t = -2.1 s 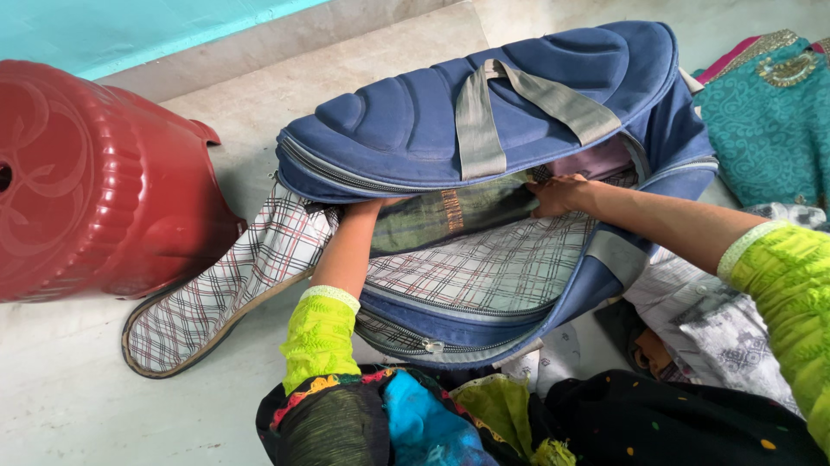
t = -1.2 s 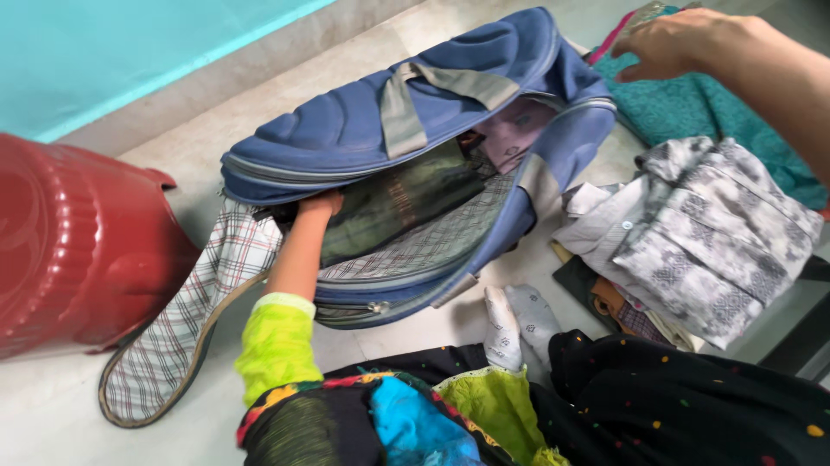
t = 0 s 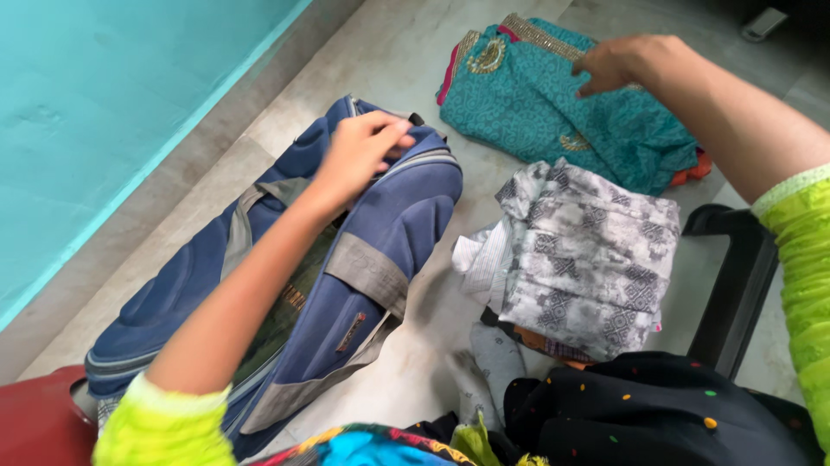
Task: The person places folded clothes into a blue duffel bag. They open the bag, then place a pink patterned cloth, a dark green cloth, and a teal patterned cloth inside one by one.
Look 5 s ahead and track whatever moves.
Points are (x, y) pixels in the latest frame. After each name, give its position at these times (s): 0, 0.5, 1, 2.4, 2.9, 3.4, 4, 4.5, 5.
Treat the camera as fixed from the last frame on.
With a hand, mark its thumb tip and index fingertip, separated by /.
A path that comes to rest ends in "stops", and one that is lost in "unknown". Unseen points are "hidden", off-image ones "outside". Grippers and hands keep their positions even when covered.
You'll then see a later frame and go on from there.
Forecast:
teal cloth with gold embroidery: (564, 110) (564, 110) (566, 117) (599, 100) (587, 110) (586, 113) (587, 123) (588, 139) (586, 119)
left hand: (399, 125)/(408, 128) (509, 114)/(505, 121) (507, 130)/(503, 140) (504, 128)/(504, 137) (523, 129)/(487, 128) (522, 131)/(565, 109) (494, 178)/(514, 148) (487, 168)/(487, 163) (496, 53)/(501, 39)
right hand: (580, 98)/(577, 68) (628, 130)/(679, 102) (635, 154)/(658, 153) (732, 39)/(748, 29) (641, 131)/(674, 87) (629, 178)/(606, 166) (628, 210)/(614, 185) (641, 189)/(629, 176) (666, 108)/(674, 86)

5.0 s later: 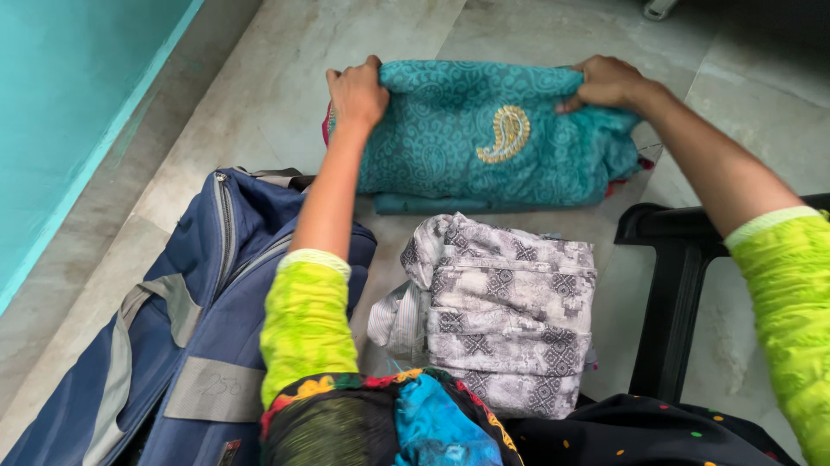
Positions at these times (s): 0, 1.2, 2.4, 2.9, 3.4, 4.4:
teal cloth with gold embroidery: (490, 133) (478, 145) (489, 131) (329, 164) (19, 361) (240, 359)
left hand: (371, 89)/(375, 72) (475, 159)/(474, 137) (410, 182)/(352, 81) (274, 214)/(231, 187) (33, 393)/outside outside/(243, 433)
right hand: (562, 116)/(568, 88) (503, 152)/(517, 99) (484, 141)/(429, 89) (388, 113)/(317, 94) (119, 259)/(52, 273) (270, 360)/(255, 345)

